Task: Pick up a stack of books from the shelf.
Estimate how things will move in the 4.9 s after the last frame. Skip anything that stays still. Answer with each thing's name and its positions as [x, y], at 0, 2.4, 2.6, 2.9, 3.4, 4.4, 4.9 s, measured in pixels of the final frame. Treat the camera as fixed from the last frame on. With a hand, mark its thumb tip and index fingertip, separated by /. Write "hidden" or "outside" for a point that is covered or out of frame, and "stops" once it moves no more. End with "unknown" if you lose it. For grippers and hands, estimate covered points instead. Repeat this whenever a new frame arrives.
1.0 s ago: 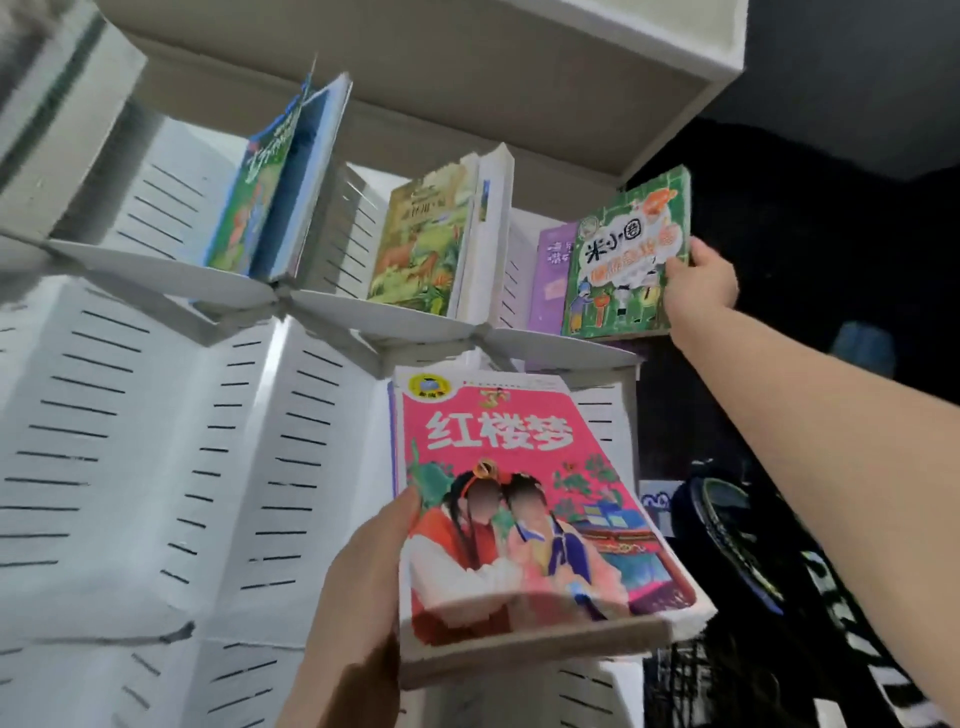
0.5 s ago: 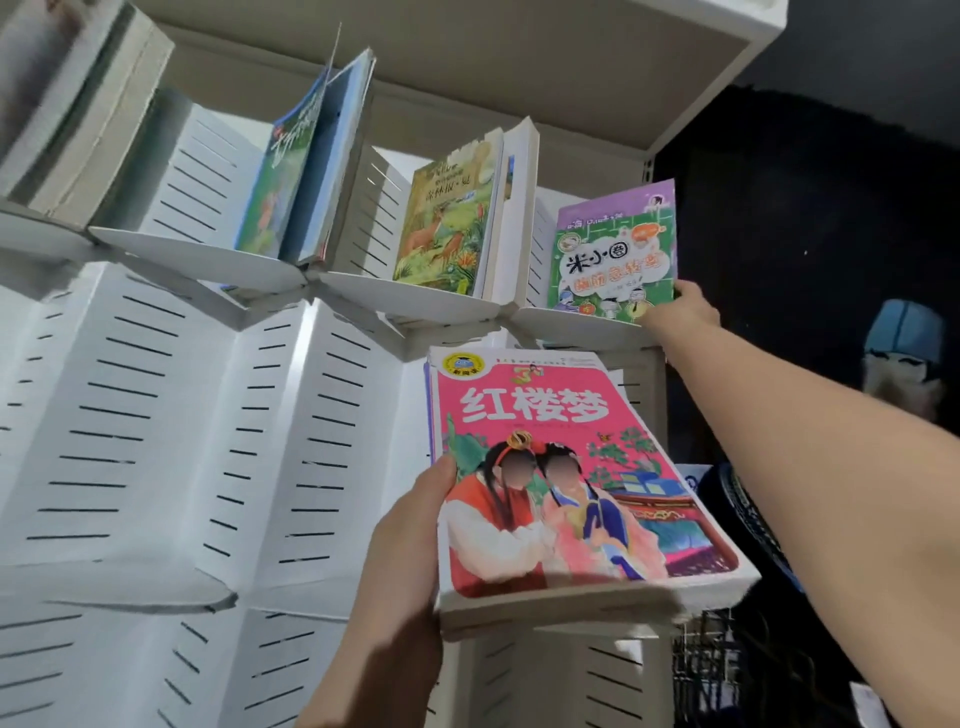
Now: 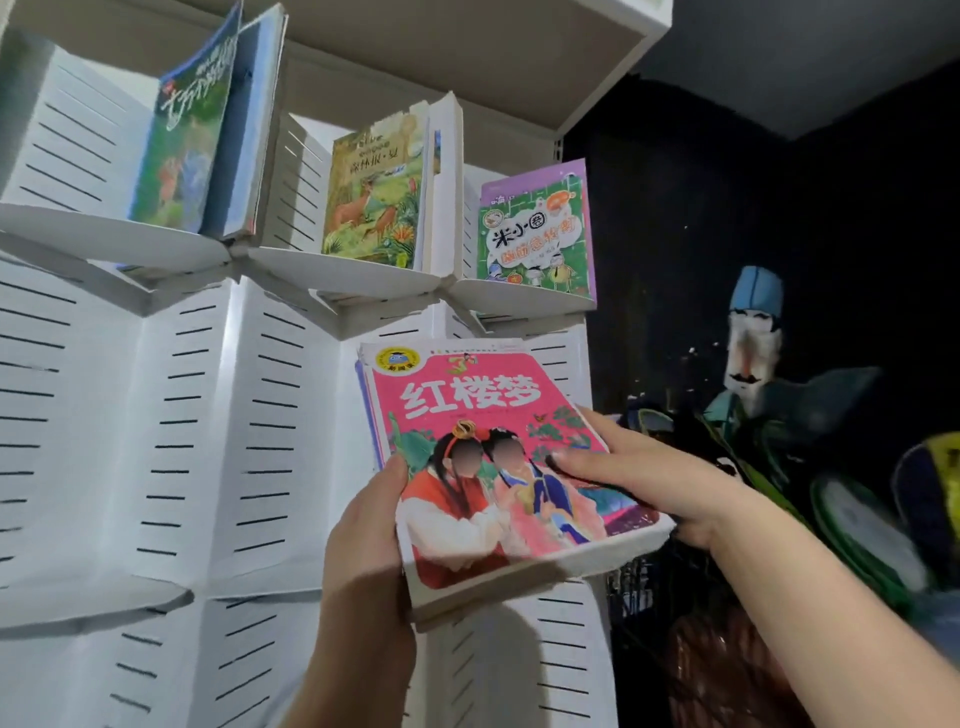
pink book (红楼梦): [502, 465] [536, 221] [531, 219] [512, 193] [512, 193] hidden hidden
purple 365 bedtime stories book: hidden hidden [435, 426] [399, 475] outside hidden hidden
right hand: [541, 452]/[526, 414] [542, 270]/[589, 253] [556, 255]/[621, 246] [534, 285]/[573, 269] outside unknown

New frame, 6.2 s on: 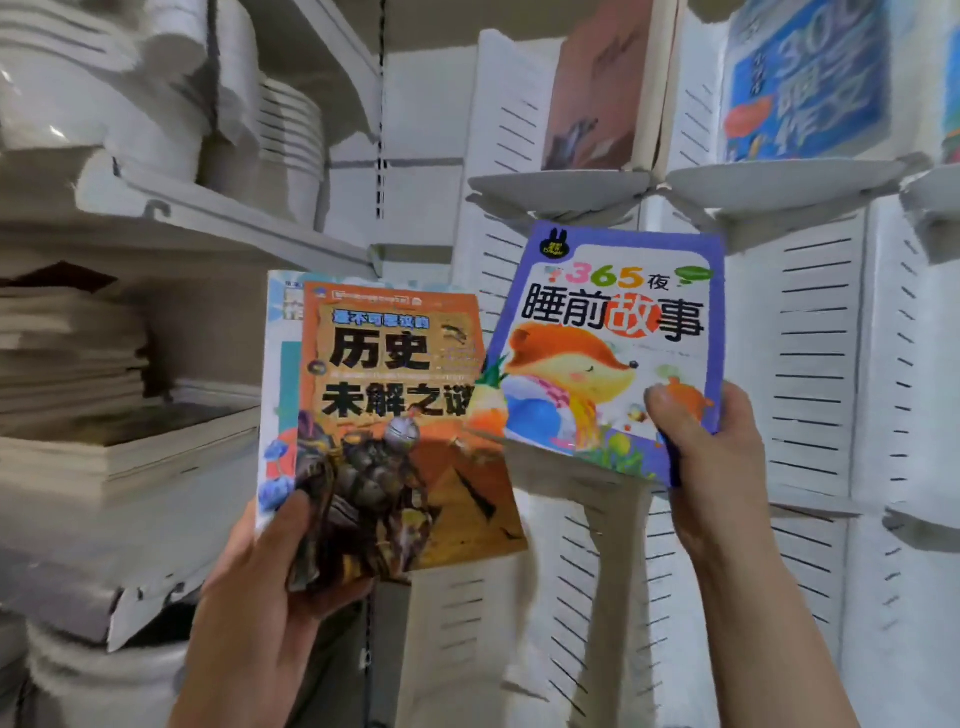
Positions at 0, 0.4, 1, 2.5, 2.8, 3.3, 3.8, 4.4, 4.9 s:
purple 365 bedtime stories book: [607, 348] [630, 340] [605, 354] [655, 310] stops
orange history mysteries book: [402, 432] [403, 423] [394, 423] [578, 359] [564, 360] [573, 305] [573, 305] hidden hidden
teal composition book (话题作文): [282, 398] [303, 395] [342, 391] [420, 406] [410, 398] [516, 381] [610, 335] [593, 350] [567, 349]
left hand: [313, 489]/[324, 458] [317, 470]/[320, 438] [308, 474]/[330, 428] [325, 458]/[330, 424] [311, 453]/[315, 421] [416, 421]/[422, 403] [455, 425]/[449, 377] [409, 450]/[423, 424] [71, 492]/[77, 462]
right hand: [641, 393]/[670, 382] [636, 392]/[685, 370] [618, 398]/[700, 396] [610, 410]/[651, 372] [585, 421]/[631, 379] [514, 431]/[523, 407] [596, 385]/[633, 368] [574, 411]/[647, 362] [153, 454]/[213, 391]

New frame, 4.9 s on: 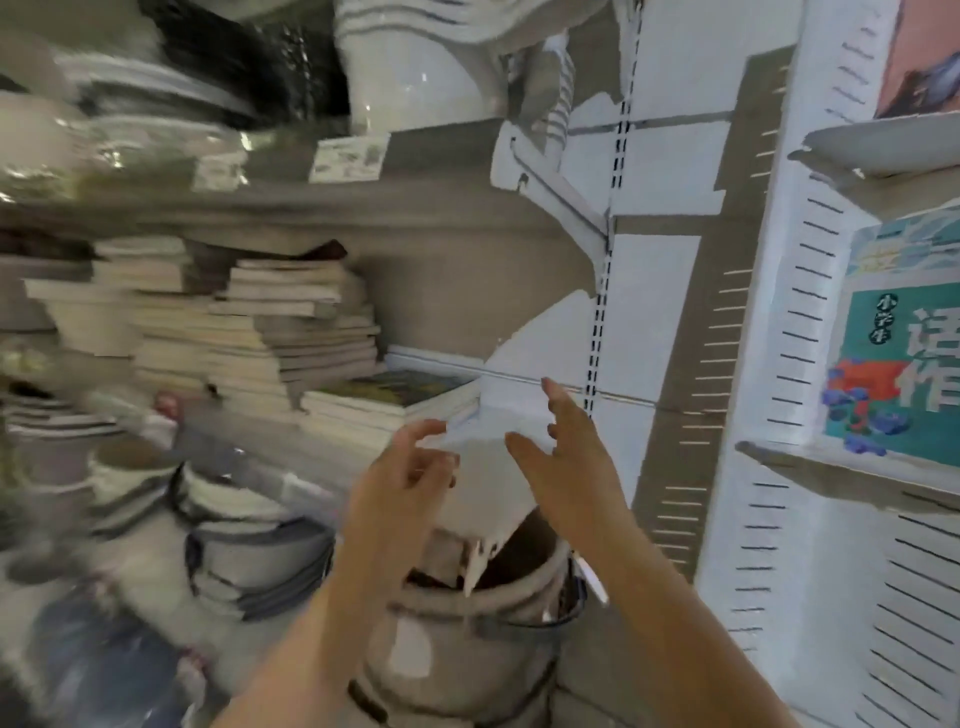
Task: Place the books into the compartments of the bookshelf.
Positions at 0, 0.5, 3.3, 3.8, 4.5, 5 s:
boy and dog picture book (我家的小狗): [393, 390] [393, 390] hidden hidden outside outside
left hand: [444, 449]/[456, 423] [345, 416]/[320, 357] unknown
right hand: [507, 421]/[542, 363] [433, 398]/[470, 383] unknown

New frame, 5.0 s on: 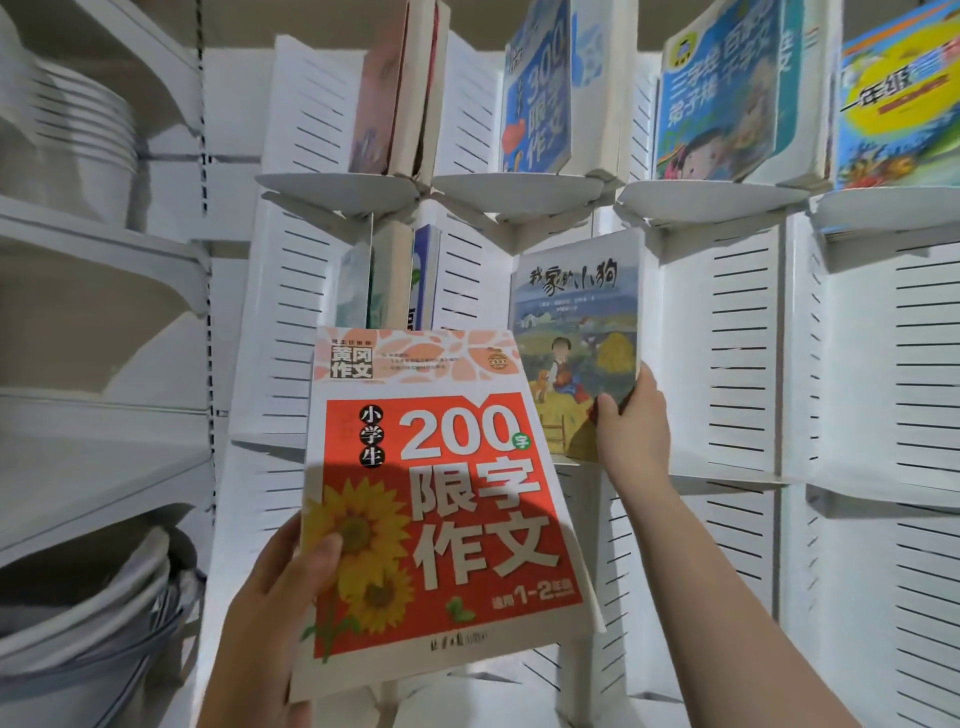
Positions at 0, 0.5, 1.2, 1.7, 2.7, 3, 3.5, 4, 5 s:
boy and dog picture book (我家的小狗): [574, 345] [555, 331] [555, 331] [555, 331] hidden hidden hidden hidden hidden
red 200-word composition book: [435, 503] [456, 499] [473, 483] [499, 439] [563, 347] [552, 344] [591, 267] stops
yellow storybook with trees and ducks: hidden hidden hidden [392, 475] [414, 509] [428, 508] [464, 492] [564, 370] [552, 338]
blue 300-word composition book: hidden hidden [341, 440] [335, 440] [271, 468] [282, 466] [311, 457] [389, 475] [383, 475]
left hand: [331, 545]/[338, 499] [371, 509]/[373, 508] [355, 536]/[370, 461] [401, 517]/[366, 473] [328, 514]/[293, 488] [308, 525]/[300, 492] [339, 517]/[344, 482] [320, 512]/[321, 471] [303, 505]/[293, 470]
right hand: [608, 393]/[625, 364] [609, 411]/[624, 404] [550, 479]/[546, 467] [568, 467]/[557, 459] [593, 373]/[619, 363] [587, 378]/[653, 362] [576, 427]/[518, 475] [616, 400]/[633, 405] [552, 414]/[603, 362]

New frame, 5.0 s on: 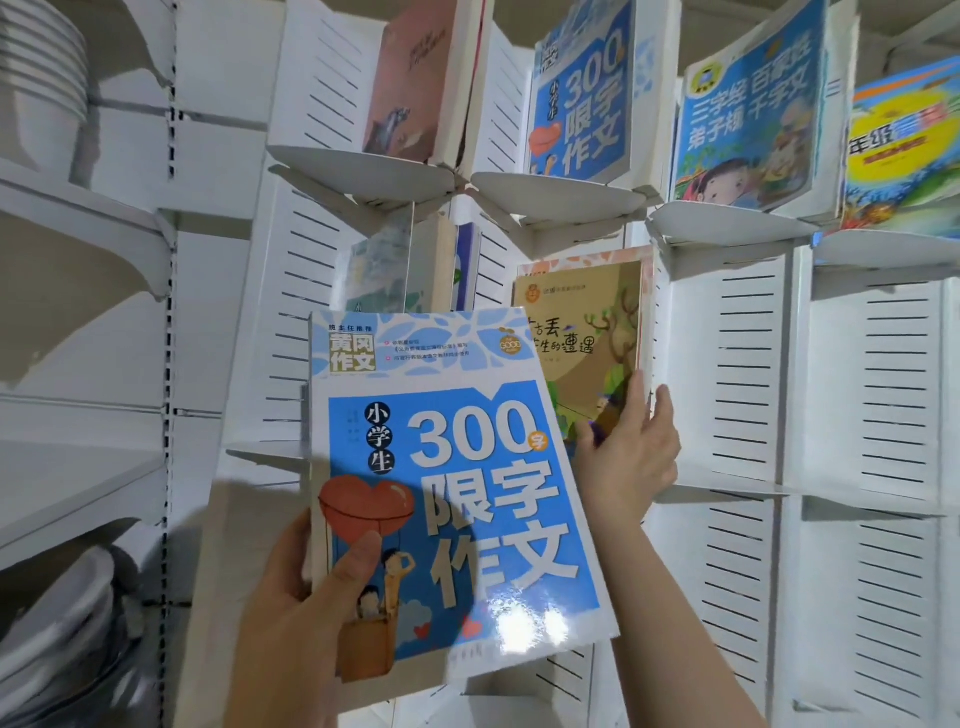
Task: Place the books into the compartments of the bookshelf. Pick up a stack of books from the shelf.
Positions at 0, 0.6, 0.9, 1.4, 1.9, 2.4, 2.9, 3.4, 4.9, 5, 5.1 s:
yellow storybook with trees and ducks: [582, 348] [568, 292] [568, 292] [568, 292] [568, 292] [568, 292] [568, 292] [568, 292] hidden hidden hidden
blue 300-word composition book: [450, 495] [579, 517] [733, 525] [858, 412] [771, 387] [815, 388] [815, 388] [815, 388] hidden hidden hidden
blue and yellow winter scene book (金波作品选): hidden hidden [617, 461] [690, 520] [677, 485] [739, 477] [851, 398] [782, 375] hidden hidden hidden
left hand: [367, 532]/[348, 491] [510, 554]/[488, 509] [662, 526]/[635, 508] [645, 550]/[638, 516] [610, 512]/[609, 482] [671, 496]/[674, 477] [791, 483]/[732, 445] [721, 509]/[678, 475] unknown
right hand: [586, 426]/[639, 376] [633, 530]/[635, 490] [784, 512]/[767, 487] [911, 418]/[939, 416] [814, 396]/[835, 380] [863, 464]/[846, 440] [913, 460]/[901, 470] [834, 433]/[829, 419] outside outside outside

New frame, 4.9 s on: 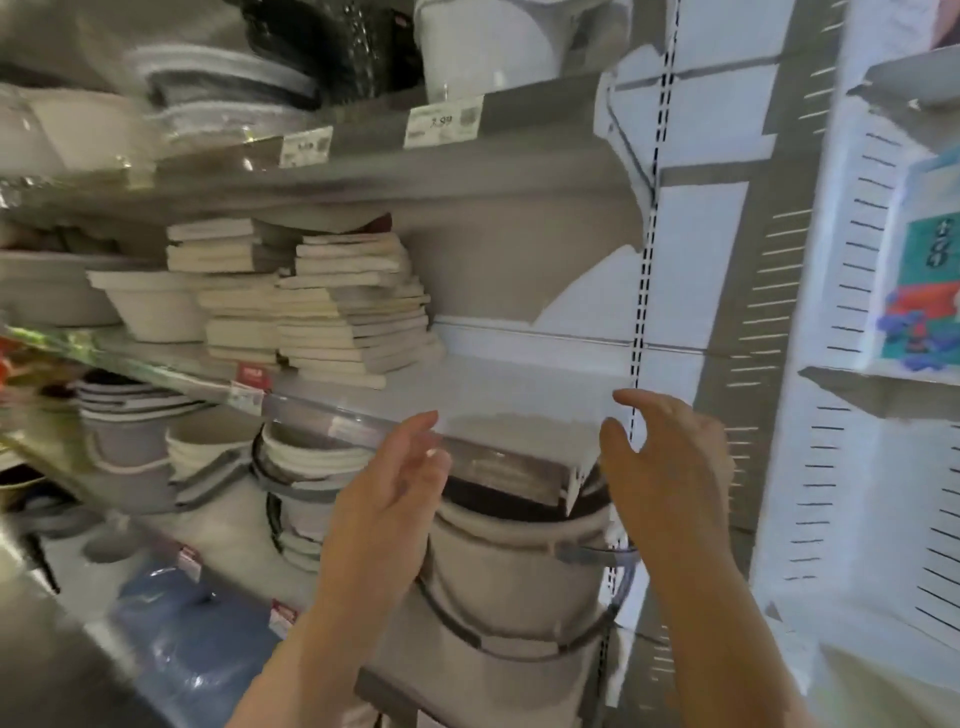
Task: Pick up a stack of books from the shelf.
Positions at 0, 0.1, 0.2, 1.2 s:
left hand: [443, 444]/[453, 410] [394, 420]/[403, 388] [356, 385]/[362, 353] [333, 280]/[321, 231]
right hand: [611, 408]/[612, 380] [555, 381]/[560, 357] [497, 349]/[505, 327] [387, 213]/[398, 269]

